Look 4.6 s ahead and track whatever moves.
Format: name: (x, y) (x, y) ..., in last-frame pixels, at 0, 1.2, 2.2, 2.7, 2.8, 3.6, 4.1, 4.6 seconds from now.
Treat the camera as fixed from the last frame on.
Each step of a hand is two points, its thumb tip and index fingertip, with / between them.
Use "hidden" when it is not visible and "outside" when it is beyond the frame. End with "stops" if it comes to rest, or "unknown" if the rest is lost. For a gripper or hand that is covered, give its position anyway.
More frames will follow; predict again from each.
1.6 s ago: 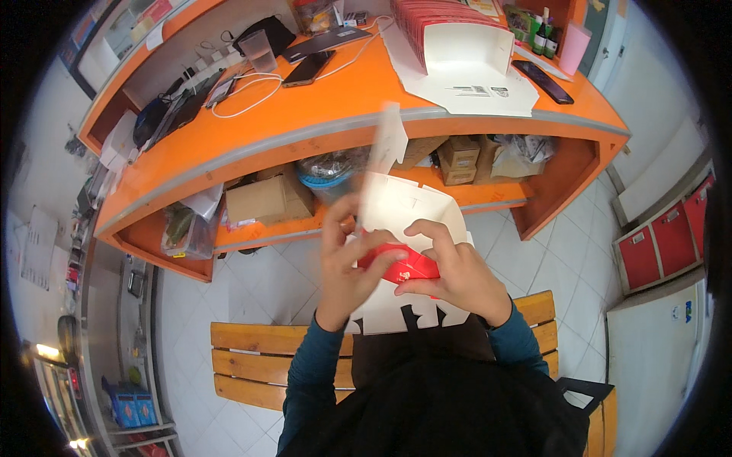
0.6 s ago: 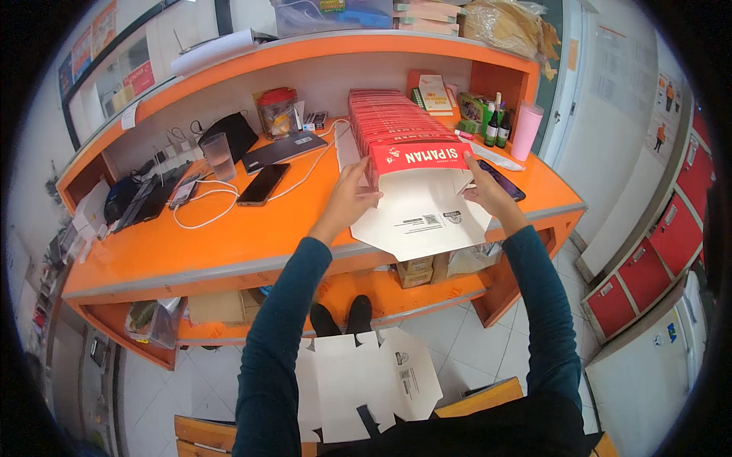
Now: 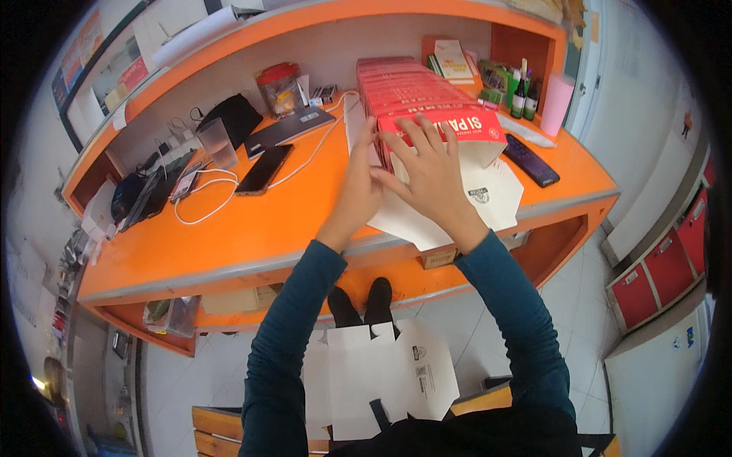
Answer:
red and white cardboard food box: (463, 171) (430, 173) (440, 156) (447, 161) stops
red and white cardboard food box: (375, 375) (375, 375) (375, 375) (382, 371) (379, 372) (371, 361) (417, 363) (508, 375)
left hand: (379, 166)/(379, 126) (383, 130)/(380, 109) (394, 115)/(390, 100) (330, 438)/(338, 415) (324, 438)/(329, 422) (343, 401)/(342, 399) (385, 406)/(390, 397) (452, 396)/(462, 385)
right hand: (394, 160)/(399, 132) (430, 125)/(439, 106) (474, 112)/(475, 100) (359, 441)/(340, 412) (359, 445)/(340, 421) (357, 392)/(354, 390) (412, 413)/(390, 369) outside

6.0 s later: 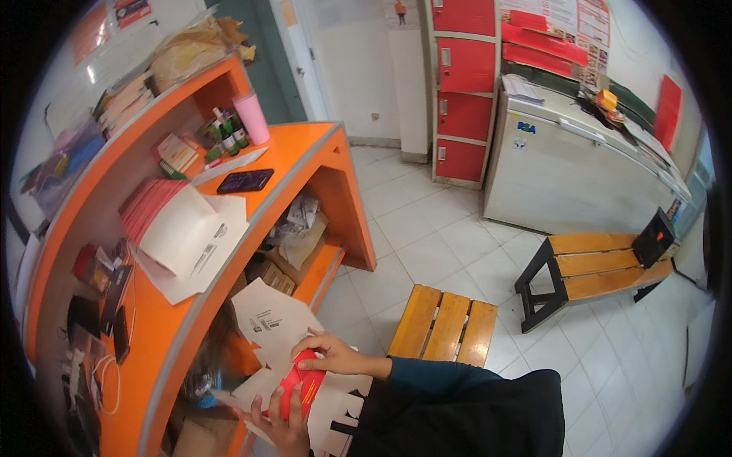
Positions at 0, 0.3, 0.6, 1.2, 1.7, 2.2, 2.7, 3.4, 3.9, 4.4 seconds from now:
red and white cardboard food box: (280, 354) (272, 352) (284, 379) (276, 361) (267, 348) (234, 363) (279, 332) (208, 236) (208, 236) (209, 222)
left hand: (306, 404)/(294, 391) (299, 399)/(297, 383) (236, 420)/(218, 406) (315, 417)/(271, 424) (289, 405)/(258, 398) (253, 418)/(237, 418) (302, 400)/(278, 389) (177, 253)/(144, 230) (183, 257)/(151, 238) (157, 257)/(142, 234)
right hand: (299, 370)/(293, 360) (303, 376)/(290, 361) (356, 394)/(338, 374) (283, 375)/(266, 364) (278, 389)/(265, 397) (293, 386)/(269, 363) (310, 404)/(272, 370) (204, 175)/(215, 182) (211, 186)/(223, 191) (169, 254)/(158, 243)

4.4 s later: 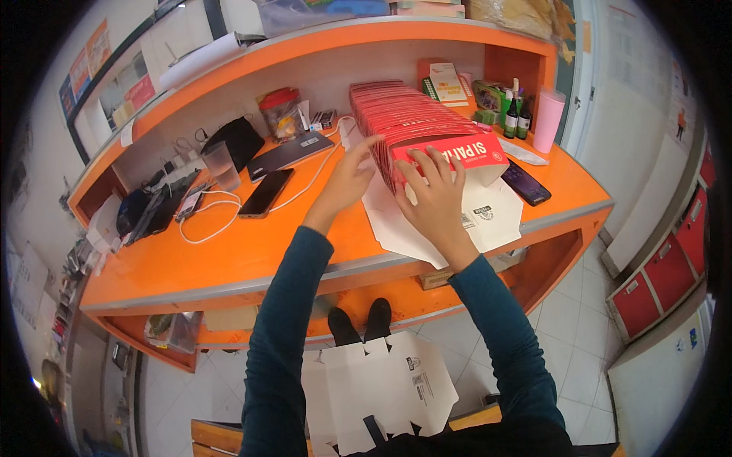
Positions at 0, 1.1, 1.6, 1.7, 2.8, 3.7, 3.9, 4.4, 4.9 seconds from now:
red and white cardboard food box: (463, 189) (437, 189) (436, 188) (433, 189) (421, 185) stops
red and white cardboard food box: (373, 386) (373, 386) (373, 386) (373, 386) (373, 386) (375, 388) (382, 399) (371, 401) (383, 386)
left hand: (382, 171)/(383, 135) (391, 163)/(385, 135) (383, 163)/(383, 132) (377, 164)/(378, 134) (374, 136)/(373, 128) (334, 454)/(335, 440) (338, 456)/(337, 447) (343, 427)/(335, 423) (348, 413)/(342, 401)
right hand: (403, 183)/(402, 163) (484, 133)/(489, 130) (476, 137)/(484, 142) (469, 145)/(479, 139) (461, 134)/(458, 126) (388, 435)/(381, 428) (394, 432)/(400, 430) (380, 415)/(378, 416) outside

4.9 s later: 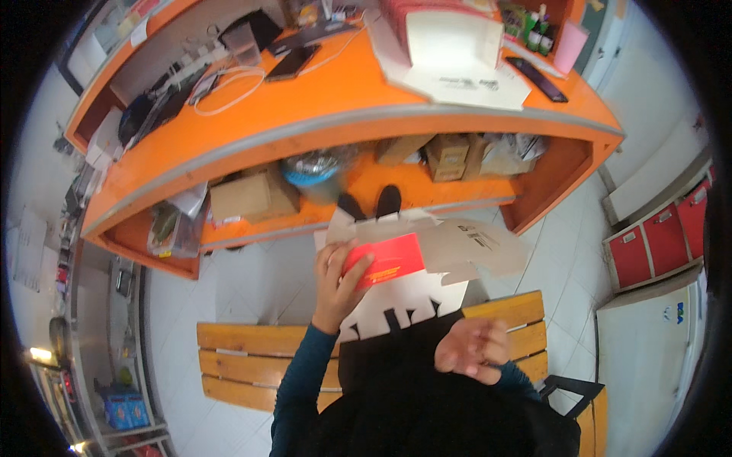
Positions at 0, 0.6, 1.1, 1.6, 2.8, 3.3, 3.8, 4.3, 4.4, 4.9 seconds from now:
red and white cardboard food box: (406, 249) (415, 243) (410, 228) (414, 220) (461, 245) (443, 234) (440, 220) (497, 228) (501, 223) (563, 123)
left hand: (372, 276)/(371, 254) (396, 298)/(405, 281) (390, 290)/(403, 282) (341, 253)/(335, 230) (438, 310)/(425, 255) (382, 278)/(411, 224) (410, 257)/(396, 231) (453, 266)/(446, 252) (461, 274)/(459, 255) (458, 152)/(439, 81)
right hand: (444, 354)/(470, 371) (434, 269)/(437, 251) (413, 287)/(417, 255) (444, 286)/(461, 250) (474, 244)/(444, 228) (432, 289)/(418, 262) (466, 269)/(490, 210) (456, 296)/(493, 206) (465, 297)/(498, 208) (653, 144)/(625, 115)

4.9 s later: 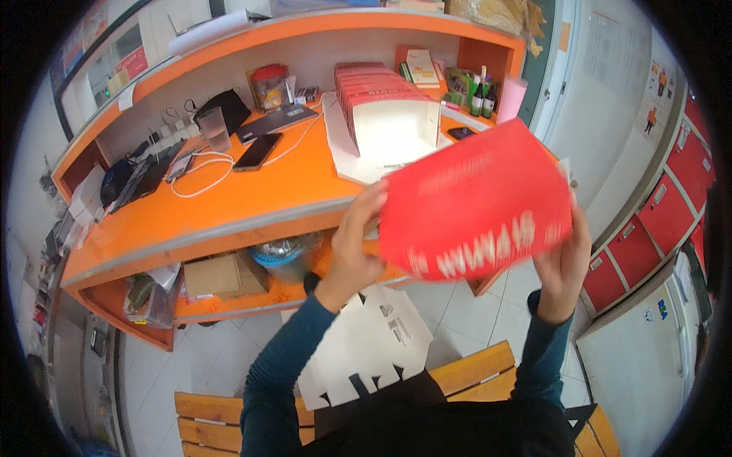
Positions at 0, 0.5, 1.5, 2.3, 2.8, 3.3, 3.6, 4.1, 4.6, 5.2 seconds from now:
red and white cardboard food box: (475, 206) (407, 160) (414, 149) (389, 148) (393, 149) (396, 146) (400, 148) (396, 139) stops
red and white cardboard food box: (360, 345) (360, 345) (360, 345) (360, 345) (360, 345) (360, 345) (360, 345) (360, 345) (355, 340) (346, 338)
left hand: (399, 238)/(375, 182) (367, 159)/(370, 116) (351, 147)/(345, 112) (342, 123)/(347, 104) (348, 123)/(349, 100) (362, 117)/(347, 94) (369, 159)/(347, 120) (338, 389)/(356, 359) (312, 396)/(311, 392) (312, 376)/(307, 372)
right hand: (579, 189)/(549, 171) (453, 117)/(443, 139) (349, 142)/(355, 117) (421, 101)/(434, 89) (425, 107)/(436, 92) (425, 112)/(427, 95) (435, 155)/(435, 139) (360, 359)/(342, 337) (360, 382)/(350, 376) (359, 343)/(357, 345)

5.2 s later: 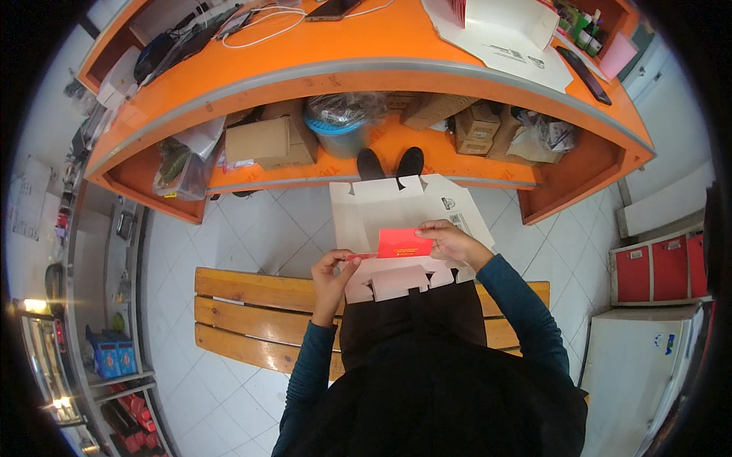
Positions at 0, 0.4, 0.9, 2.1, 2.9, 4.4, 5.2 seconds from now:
red and white cardboard food box: (406, 223) (418, 214) (430, 195) (427, 189) (472, 193) (509, 177) (517, 48)
left hand: (359, 259)/(355, 255) (382, 242)/(379, 235) (385, 239)/(383, 212) (407, 267)/(427, 256) (446, 279)/(443, 269) (448, 232)/(453, 215) (483, 11)/outside
right hand: (417, 232)/(413, 234) (409, 230)/(409, 228) (481, 271)/(515, 259) (428, 255)/(438, 233) (495, 228)/(492, 190) (453, 263)/(471, 207) (581, 33)/(561, 49)

